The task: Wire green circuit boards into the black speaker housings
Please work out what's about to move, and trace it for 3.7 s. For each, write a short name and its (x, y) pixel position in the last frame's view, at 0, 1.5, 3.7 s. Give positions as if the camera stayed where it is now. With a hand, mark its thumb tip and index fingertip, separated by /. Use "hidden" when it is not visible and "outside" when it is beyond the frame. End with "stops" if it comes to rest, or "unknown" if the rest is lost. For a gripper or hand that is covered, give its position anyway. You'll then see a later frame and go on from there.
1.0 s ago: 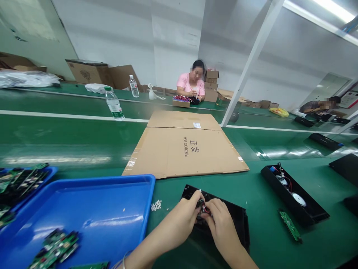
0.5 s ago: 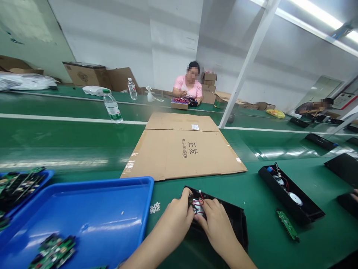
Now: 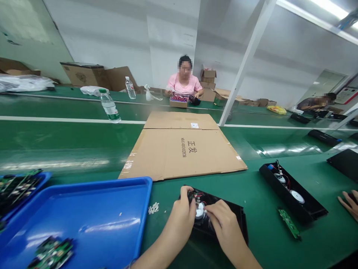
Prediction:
green circuit board: (195, 200) (199, 205) (186, 208)
left hand: (194, 197)/(194, 194) (197, 210)/(204, 209) (176, 222)/(182, 202)
right hand: (210, 208)/(204, 213) (208, 211)/(204, 221) (254, 181)/(255, 175)

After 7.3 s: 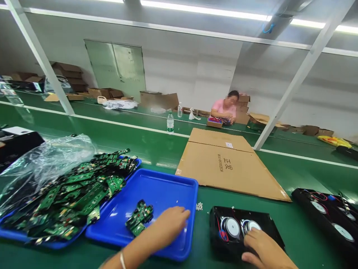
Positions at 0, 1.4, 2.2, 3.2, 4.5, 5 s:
black speaker housing: (245, 234) (248, 226) (248, 226) (248, 226) (246, 225) (232, 223)
green circuit board: hidden (215, 210) (232, 212) (219, 202) (219, 207) (214, 206)
left hand: (184, 228)/(188, 229) (225, 202)/(226, 202) (232, 205)/(219, 208) (224, 206)/(222, 201) (221, 212)/(224, 218) (214, 207)/(215, 205)
right hand: (242, 250)/(244, 249) (235, 220)/(229, 221) (240, 221)/(237, 227) (236, 223)/(234, 227) (237, 251)/(238, 230) (228, 240)/(230, 238)

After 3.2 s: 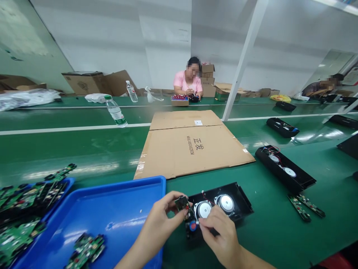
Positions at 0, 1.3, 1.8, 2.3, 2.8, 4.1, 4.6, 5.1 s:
black speaker housing: (218, 209) (216, 211) (203, 214) stops
green circuit board: (183, 204) (184, 208) (178, 209) (178, 230) (187, 205) (194, 213) (194, 213) (184, 209)
left hand: (188, 207)/(187, 200) (186, 214)/(191, 218) (177, 213)/(181, 205) (179, 242)/(183, 238) (191, 202)/(185, 202) (195, 215)/(196, 217) (195, 217)/(195, 220) (186, 210)/(186, 210)
right hand: (204, 220)/(201, 228) (210, 243)/(208, 223) (202, 232)/(202, 232) (213, 223)/(207, 231) (204, 206)/(202, 215) (203, 216)/(199, 223) (198, 219)/(192, 213) (199, 196)/(191, 193)

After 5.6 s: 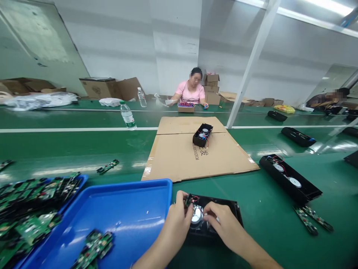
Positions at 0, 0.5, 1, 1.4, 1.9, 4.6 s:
black speaker housing: (210, 217) (210, 217) (210, 217) (210, 217) (210, 217) (292, 172)
green circuit board: (189, 203) (197, 207) (197, 207) (198, 209) (198, 210) hidden
left hand: (192, 202)/(190, 201) (199, 207)/(195, 204) (198, 206)/(196, 207) (198, 209)/(197, 212) (199, 210)/(198, 212) unknown
right hand: (206, 215)/(204, 218) (206, 213)/(205, 222) (205, 214)/(201, 223) (206, 216)/(202, 204) (205, 219)/(200, 206) (283, 165)/(298, 162)

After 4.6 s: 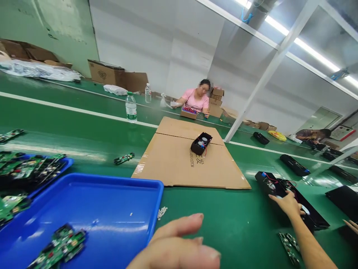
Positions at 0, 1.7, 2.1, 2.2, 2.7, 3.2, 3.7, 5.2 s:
black speaker housing: hidden (204, 182) (209, 193) (211, 200) (222, 228) (225, 232) stops
green circuit board: (124, 158) (124, 158) (124, 158) (124, 158) (136, 159) (215, 226) (209, 222) (207, 220)
right hand: (274, 190)/(287, 189) (206, 190)/(203, 189) unknown

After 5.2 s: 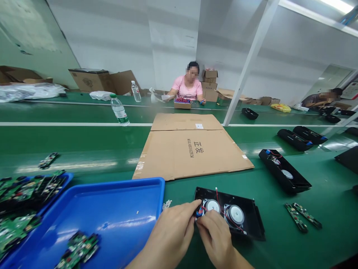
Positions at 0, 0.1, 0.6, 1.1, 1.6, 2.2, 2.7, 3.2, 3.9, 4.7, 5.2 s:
green circuit board: (196, 214) (196, 214) (193, 212) (221, 225) (223, 211) (219, 202) (220, 200) (219, 201) (221, 202) (222, 203) (219, 207)
left hand: (191, 216)/(202, 202) (191, 217)/(202, 204) (187, 211)/(194, 202) (217, 227)/(217, 219) (206, 202)/(209, 196) (211, 202)/(204, 200) (212, 204)/(206, 201) (211, 205)/(209, 201) (212, 206)/(213, 203) (213, 209)/(216, 204) (213, 210)/(221, 210)
right hand: (204, 221)/(197, 226) (203, 222)/(196, 227) (218, 206)/(214, 208) (233, 218)/(222, 211) (229, 205)/(223, 213) (224, 206)/(223, 209) (223, 205)/(220, 212) (223, 209)/(222, 213) (223, 208)/(223, 213) (221, 209)/(219, 213) (218, 211)/(216, 213)

